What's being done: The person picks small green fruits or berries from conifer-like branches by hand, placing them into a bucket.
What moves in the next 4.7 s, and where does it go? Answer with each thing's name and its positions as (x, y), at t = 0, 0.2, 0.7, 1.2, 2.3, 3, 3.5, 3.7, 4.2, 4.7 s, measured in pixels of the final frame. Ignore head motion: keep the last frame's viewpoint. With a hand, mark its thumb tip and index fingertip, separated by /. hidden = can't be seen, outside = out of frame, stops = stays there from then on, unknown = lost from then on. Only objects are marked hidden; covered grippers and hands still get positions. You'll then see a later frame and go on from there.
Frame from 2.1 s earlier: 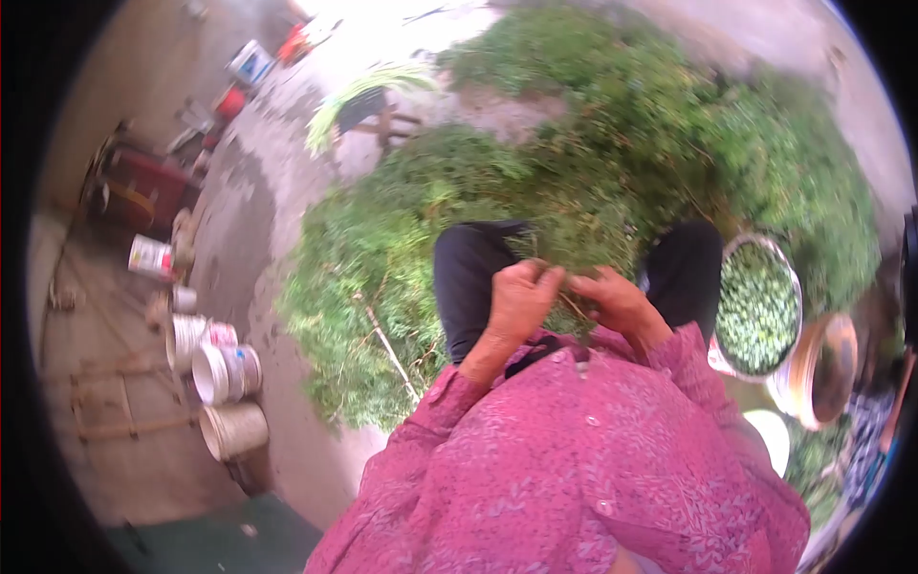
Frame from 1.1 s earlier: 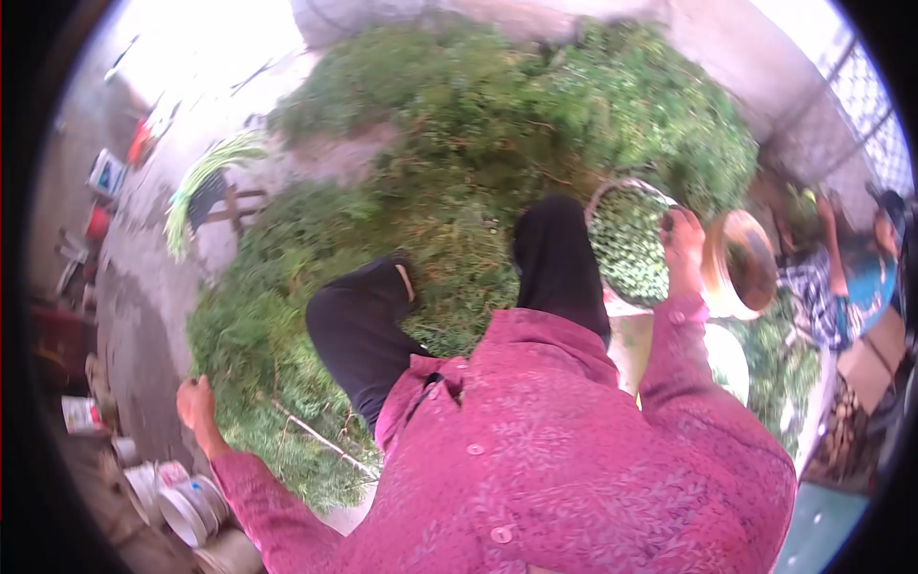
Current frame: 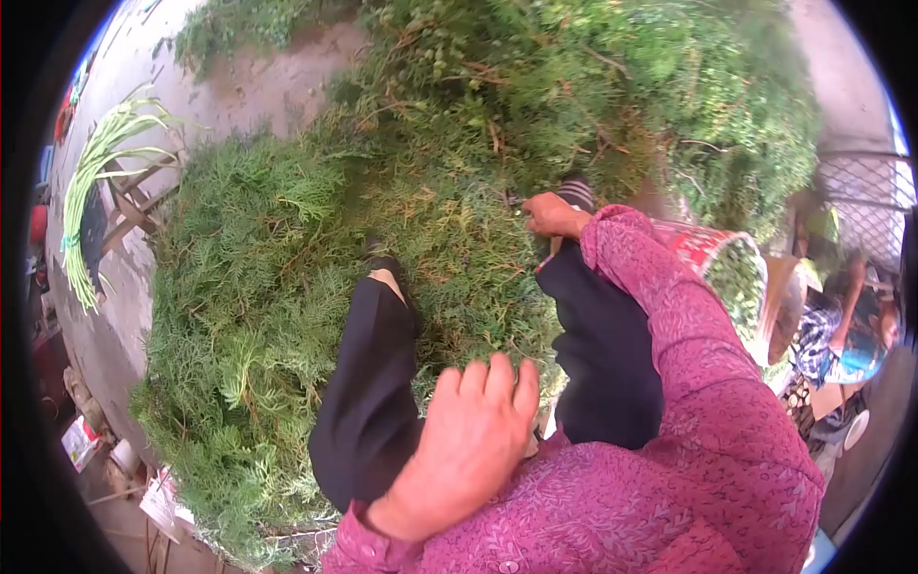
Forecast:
small conifer sprig with berries: hidden hidden hidden hidden (443, 256) (472, 267) (477, 277) (477, 275) (461, 290) hidden
left hand: (513, 412)/(522, 369) (500, 397)/(504, 344) (534, 374)/(537, 330) (533, 353)/(534, 315) (499, 294)/(461, 237) (469, 281)/(461, 273) (463, 291)/(459, 279) (464, 287)/(461, 273) (498, 348)/(484, 304) (505, 340)/(487, 288)
right hand: (532, 224)/(531, 218) (524, 215)/(522, 214) (446, 209)/(451, 209) (453, 286)/(455, 283) (448, 233)/(436, 233) (452, 236)/(435, 226) (466, 261)/(453, 267) (462, 256)/(452, 263) (462, 269)/(459, 269) (472, 228)/(464, 223)

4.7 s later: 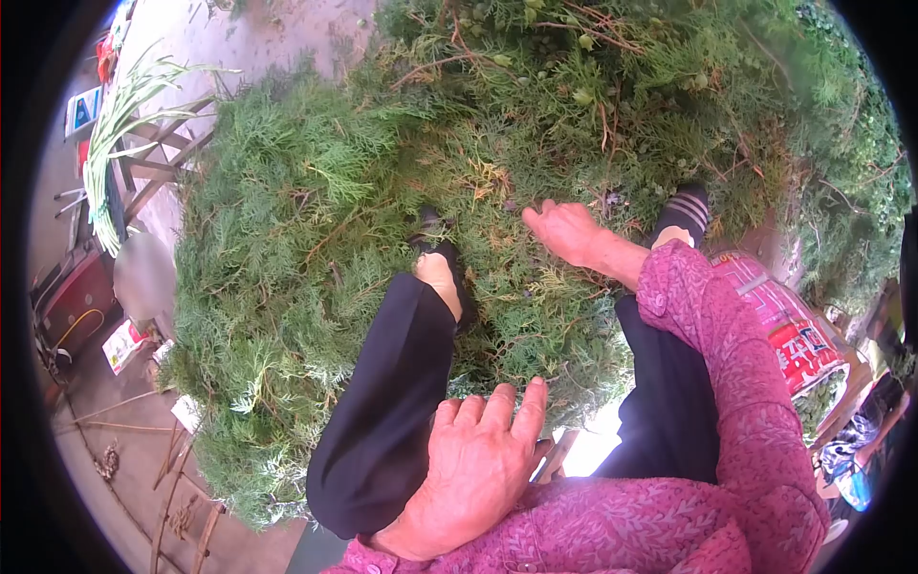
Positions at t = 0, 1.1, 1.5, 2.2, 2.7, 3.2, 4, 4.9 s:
fan-shaped conifer sprig: (519, 205) (373, 327) (501, 348) hidden hidden hidden hidden hidden
handful of green berries: hidden hidden hidden hidden (552, 227) (565, 257) hidden hidden
left hand: (536, 450)/(535, 387) (411, 370)/(423, 339) (534, 430)/(526, 377) (555, 447)/(551, 386) (557, 451)/(557, 391) stops
right hand: (553, 228)/(545, 221) (546, 401)/(523, 404) (580, 242)/(580, 236) (533, 223)/(538, 221) (538, 221)/(537, 221) (551, 254)/(555, 262) (547, 276)/(548, 274) (535, 225)/(536, 222)

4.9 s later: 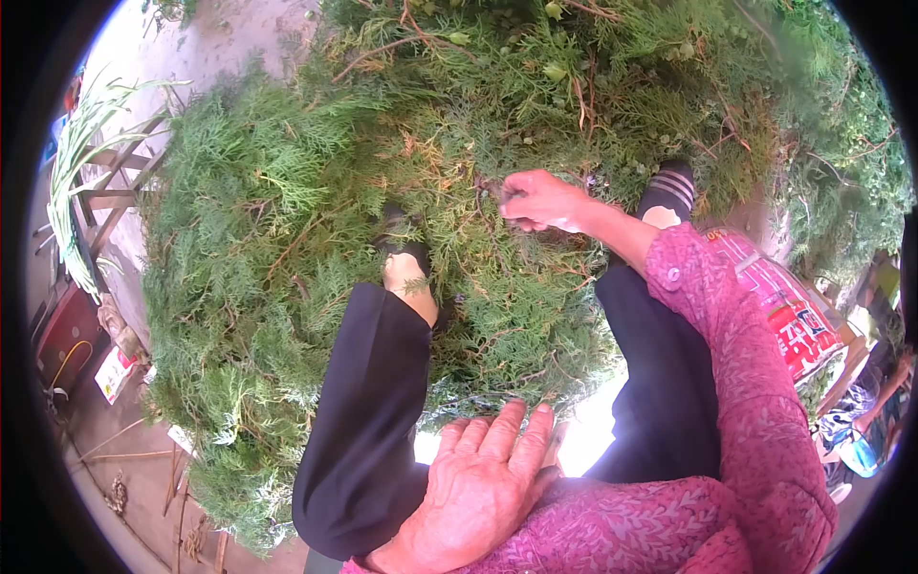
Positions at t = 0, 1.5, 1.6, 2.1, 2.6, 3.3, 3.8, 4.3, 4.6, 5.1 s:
handful of green berries: hidden hidden hidden hidden hidden hidden hidden hidden (499, 195) (470, 350)
yellowish conifer foliage clump: (427, 161) (391, 148) (398, 191) (457, 343) (457, 319) hidden hidden hidden hidden hidden
tiny conifer twig with berries: hidden hidden hidden hidden hidden hidden hidden (445, 166) (467, 202) (432, 395)
left hand: (550, 471)/(543, 410) (530, 481)/(526, 429) (528, 481)/(525, 428) (545, 474)/(542, 417) (544, 470)/(539, 405) (540, 472)/(537, 415) (533, 470)/(532, 416) (532, 476)/(530, 418) (531, 472)/(520, 398) (487, 421)/(452, 360)
right hand: (507, 215)/(508, 213) (425, 172)/(421, 168) (442, 199)/(435, 200) (469, 338)/(474, 337) (489, 223)/(469, 216) (488, 347)/(482, 347) (462, 180)/(456, 182) (470, 174)/(470, 164) (480, 192)/(467, 195) (473, 400)/(458, 392)

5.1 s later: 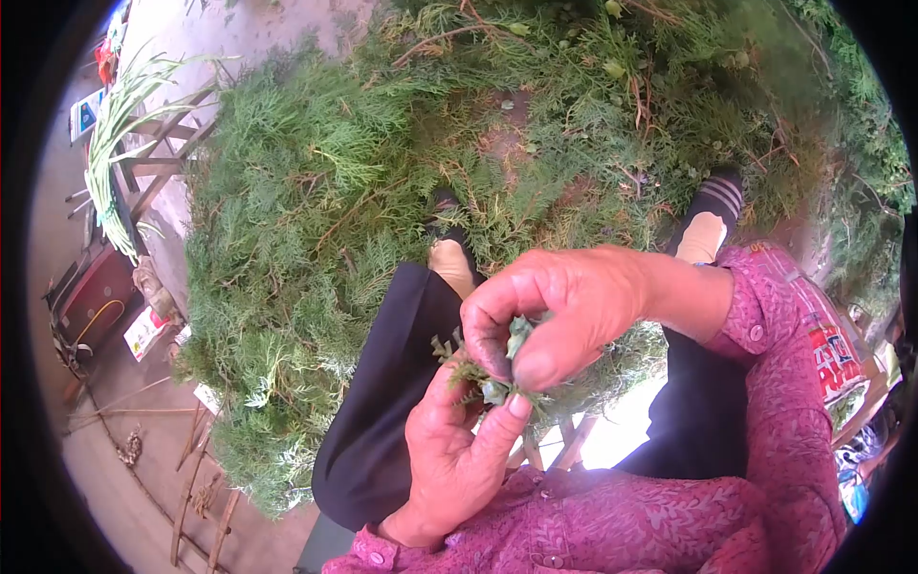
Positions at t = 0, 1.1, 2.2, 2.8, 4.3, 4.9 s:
handful of green berries: (519, 336) (490, 306) (531, 119) hidden hidden (609, 183)
tiny conifer twig with berries: (476, 376) (502, 427) hidden hidden hidden hidden
left hand: (526, 407)/(498, 344) (494, 383)/(503, 387) (542, 444)/(534, 383) (546, 440)/(540, 379) (553, 446)/(553, 386) (562, 446)/(563, 386)
right hand: (517, 384)/(502, 375) (488, 364)/(477, 355) (511, 95)/(515, 111) (545, 153)/(543, 140) (579, 174)/(580, 164) (596, 170)/(576, 177)

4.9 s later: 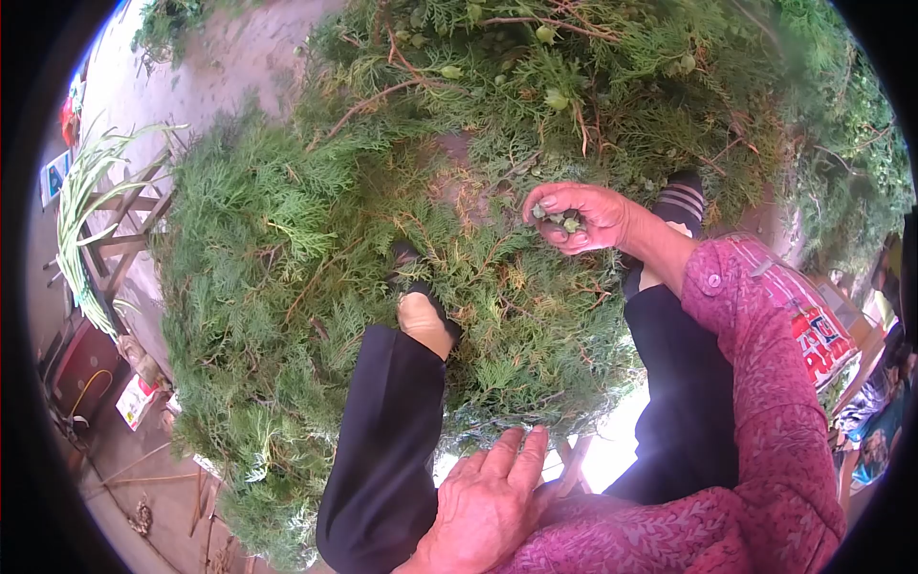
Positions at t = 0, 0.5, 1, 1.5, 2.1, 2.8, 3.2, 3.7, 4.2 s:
handful of green berries: (562, 220) (542, 210) hidden hidden (525, 200) (500, 197) (508, 395) outside hidden
right hand: (546, 209)/(527, 219) (524, 223)/(527, 226) (515, 214)/(530, 223) (530, 247)/(531, 238) (508, 214)/(508, 204) (492, 203)/(487, 190) (505, 406)/(487, 388) outside/(775, 564) (813, 460)/(823, 440)

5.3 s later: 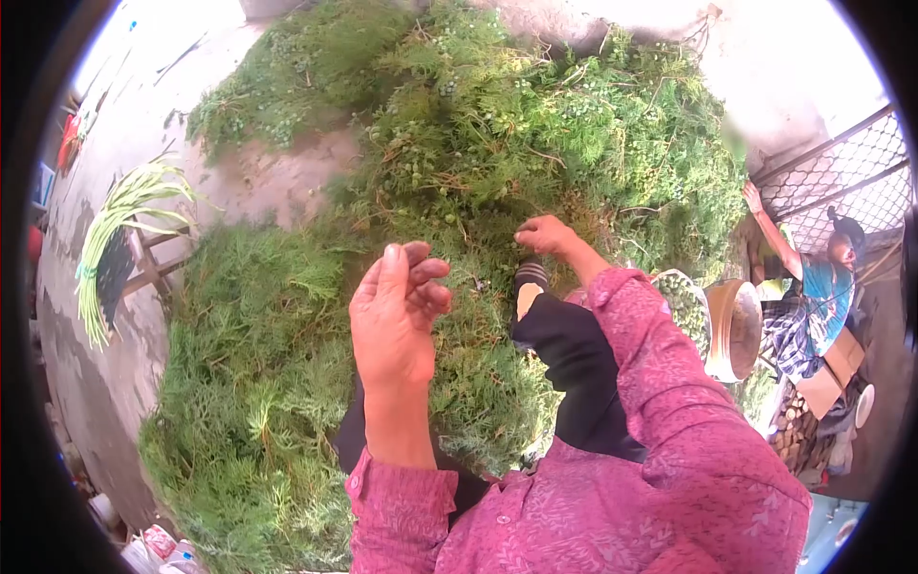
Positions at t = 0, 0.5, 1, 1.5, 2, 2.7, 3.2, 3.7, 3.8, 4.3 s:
large conifer branch with berries: (480, 212) (544, 177) (543, 165) (687, 255) outside outside outside (502, 568) outside outside
left hand: (395, 248)/(422, 249) (459, 246)/(477, 253) (468, 232)/(486, 240) (457, 296)/(467, 302) (518, 392)/(498, 371) (521, 544)/(507, 517) (508, 538)/(492, 524) (440, 523)/(447, 503) (456, 543)/(469, 521) (496, 552)/(489, 528)
right hand: (519, 238)/(520, 235) (555, 231)/(564, 225) (550, 231)/(555, 231) (566, 221)/(568, 239) (547, 502)/(562, 491) (605, 545)/(599, 511) (598, 488)/(603, 472) (611, 528)/(600, 524) (550, 554)/(526, 526) (520, 572)/(493, 536)

